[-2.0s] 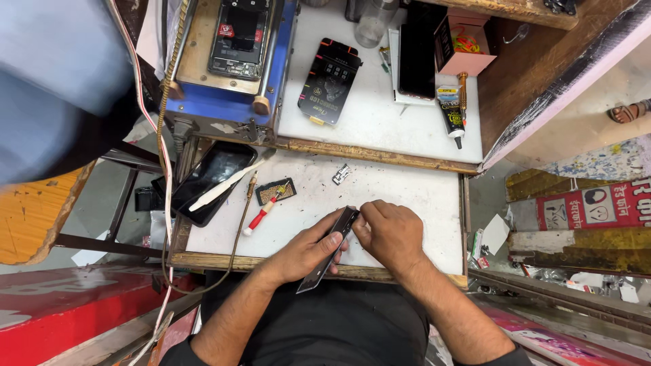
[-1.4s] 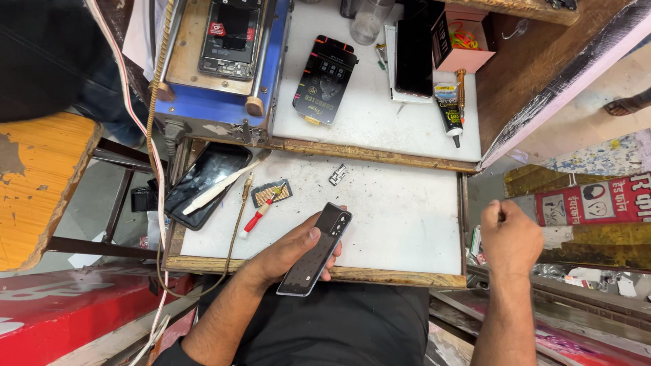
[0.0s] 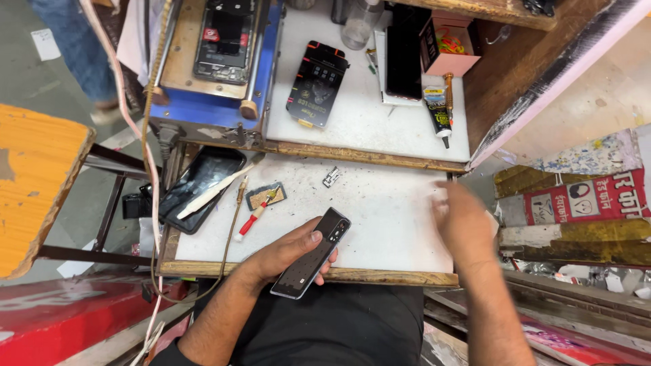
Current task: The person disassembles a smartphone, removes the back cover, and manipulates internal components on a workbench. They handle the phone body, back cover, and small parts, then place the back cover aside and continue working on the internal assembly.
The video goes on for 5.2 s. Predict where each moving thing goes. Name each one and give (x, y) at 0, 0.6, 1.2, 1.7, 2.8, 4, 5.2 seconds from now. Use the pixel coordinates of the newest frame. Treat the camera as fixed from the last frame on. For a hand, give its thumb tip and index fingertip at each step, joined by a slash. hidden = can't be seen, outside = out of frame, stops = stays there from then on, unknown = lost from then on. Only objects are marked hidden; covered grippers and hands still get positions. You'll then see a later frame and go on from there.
dark gray phone back cover: (311, 253) (312, 258) (314, 257) (312, 259) (314, 251) (321, 249) (322, 243)
left hand: (319, 231)/(338, 225) (324, 236)/(344, 237) (326, 238)/(342, 236) (324, 240)/(341, 238) (326, 229)/(342, 223) (333, 225)/(348, 224) (335, 219)/(350, 222)
right hand: (432, 200)/(435, 184) (353, 227)/(345, 224) (354, 227)/(346, 222) (354, 230)/(346, 225) (353, 224)/(346, 221) (358, 222)/(347, 215) (364, 222)/(352, 214)

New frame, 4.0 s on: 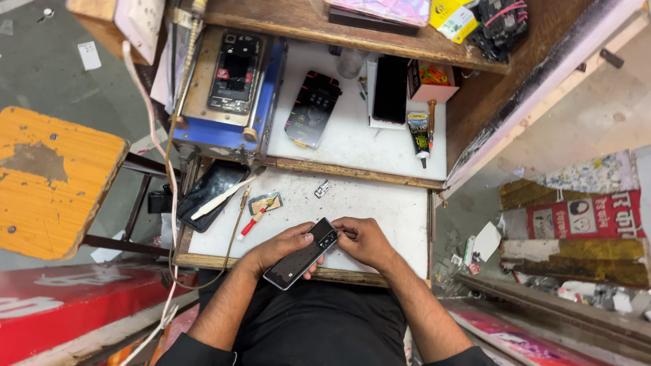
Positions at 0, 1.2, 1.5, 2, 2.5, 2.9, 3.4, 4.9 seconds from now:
dark gray phone back cover: (302, 254) (304, 251) (304, 252) (302, 252) (300, 253) (303, 251) (304, 251) (373, 192)
left hand: (312, 235)/(328, 235) (315, 230)/(330, 232) (314, 230)/(330, 234) (311, 232)/(328, 236) (310, 230)/(326, 235) (310, 229)/(325, 233) (313, 231)/(327, 231) (379, 189)/(384, 178)
right hand: (337, 233)/(329, 226) (343, 233)/(334, 226) (342, 237)/(334, 227) (342, 235)/(333, 229) (339, 235)/(332, 230) (345, 233)/(340, 224) (339, 227)/(341, 225) (344, 294)/(346, 283)

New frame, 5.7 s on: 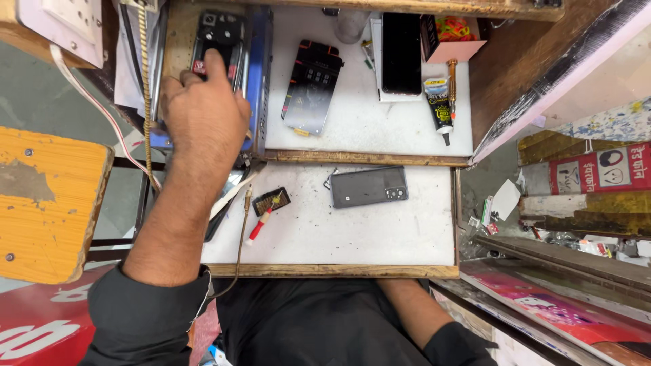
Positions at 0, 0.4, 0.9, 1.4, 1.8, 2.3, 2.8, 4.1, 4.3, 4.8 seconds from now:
opened phone body: (218, 55) (226, 54) (360, 216) (353, 231) (352, 229) (347, 231) (352, 222) stops
copper-backed phone display panel: hidden hidden (361, 216) (355, 232) (355, 231) (350, 233) (356, 226) stops
small black and gold pry card: (271, 201) (271, 201) (271, 201) (271, 201) (273, 199) (309, 234) (332, 224) (341, 222) stops
left hand: (240, 95)/(208, 54) (218, 87)/(208, 59) (344, 229)/(348, 212) (277, 216)/(275, 203) (271, 202)/(257, 193) (305, 237)/(299, 232) (338, 225)/(331, 216) (345, 222)/(344, 207) stops
right hand: (313, 274)/(309, 260) (422, 241)/(415, 234) (404, 234)/(428, 199) (339, 232)/(376, 212) (333, 235)/(369, 216) (350, 225)/(368, 206) (387, 201)/(378, 198) (369, 224)/(366, 197) stops

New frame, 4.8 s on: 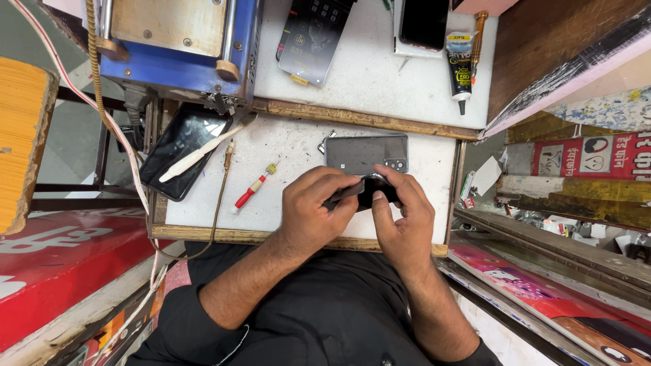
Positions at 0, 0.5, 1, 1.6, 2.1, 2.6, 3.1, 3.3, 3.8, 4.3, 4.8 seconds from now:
opened phone body: (360, 190) (360, 191) (362, 189) (369, 197) (382, 204) (372, 208) (363, 198) (362, 201) (361, 185) (366, 202) (346, 209)
copper-backed phone display panel: (367, 196) (372, 189) (372, 194) (370, 203) (384, 210) (375, 214) (366, 199) (365, 202) (368, 190) (382, 210) (359, 209)
small black and gold pry card: (347, 192) (361, 201) (356, 205) (326, 223) (347, 242) (336, 229) (351, 212) (350, 212) (357, 208) (310, 177) (269, 150)
left hand: (352, 190)/(353, 176) (351, 192)/(359, 179) (351, 203)/(356, 185) (316, 222)/(324, 208) (331, 240)/(340, 231) (334, 234)/(340, 220) (351, 215)/(352, 206) (349, 215)/(353, 204) (351, 215)/(352, 196) (281, 149)/(261, 112) (356, 252)/(340, 174)
right hand: (378, 193)/(378, 167) (389, 189)/(381, 172) (396, 188)/(388, 174) (411, 193)/(405, 180) (389, 213)/(416, 174) (379, 216)/(410, 169) (345, 209)/(379, 171) (347, 206)/(375, 171) (363, 221)/(373, 167) (384, 219)/(388, 170) (365, 240)/(366, 200)

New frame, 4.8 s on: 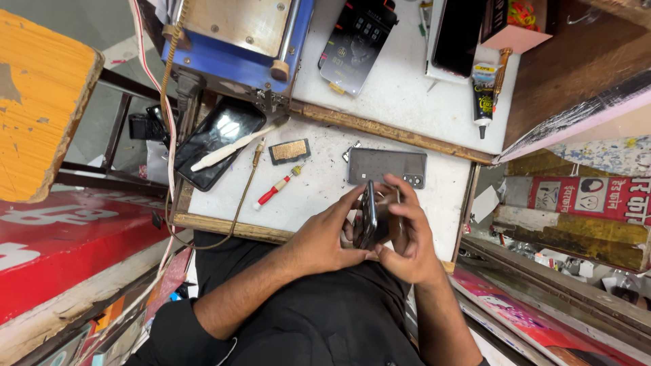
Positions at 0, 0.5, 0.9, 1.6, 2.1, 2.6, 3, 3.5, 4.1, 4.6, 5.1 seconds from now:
opened phone body: (367, 216) (349, 232) (343, 235) (320, 208) (317, 205) (312, 202) (313, 195) (319, 195) (317, 208) (307, 212) (324, 208)
copper-backed phone display panel: (379, 217) (397, 239) hidden hidden hidden (405, 294) (394, 277) (410, 241) (474, 212) outside hidden
left hand: (372, 259)/(364, 181) (365, 232)/(350, 209) (361, 233)/(343, 220) (345, 214)/(316, 190) (341, 209)/(320, 184) (340, 209)/(336, 195) (342, 204)/(327, 177) (345, 204)/(336, 183) (341, 216)/(336, 197) (330, 222)/(317, 195) (345, 228)/(326, 182)
right hand: (381, 247)/(391, 208) (451, 247)/(446, 221) (373, 218)/(371, 188) (368, 284)/(353, 287) (306, 248)/(309, 231) (445, 289)/(440, 279) (442, 246)/(402, 218) (463, 209)/(417, 181) (470, 227)/(479, 178) outside unknown

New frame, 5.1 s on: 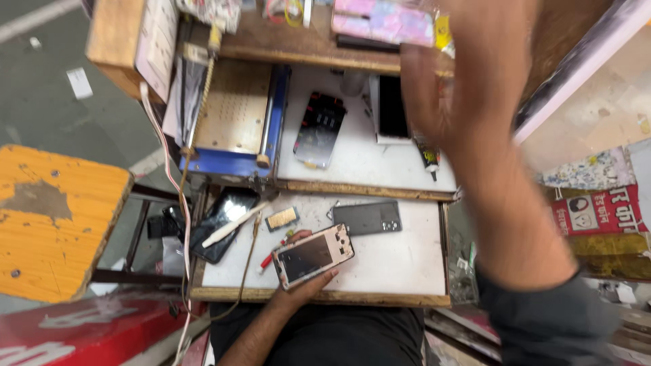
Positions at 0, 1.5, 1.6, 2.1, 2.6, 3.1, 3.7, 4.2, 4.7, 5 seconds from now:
opened phone body: (313, 256) (352, 262) (349, 263) (345, 259) (341, 257) (324, 259) stops
red and white craft knife: (272, 257) (273, 244) (267, 248) (276, 237) stops
left hand: (335, 271)/(312, 233) (270, 256)/(263, 247) (264, 256)/(255, 246) (263, 198)/(250, 182) (271, 203)/(267, 201) (351, 245)/(353, 237) (355, 244)/(354, 236) (355, 245)/(355, 240) (356, 251)/(356, 247) (357, 254)/(356, 250)

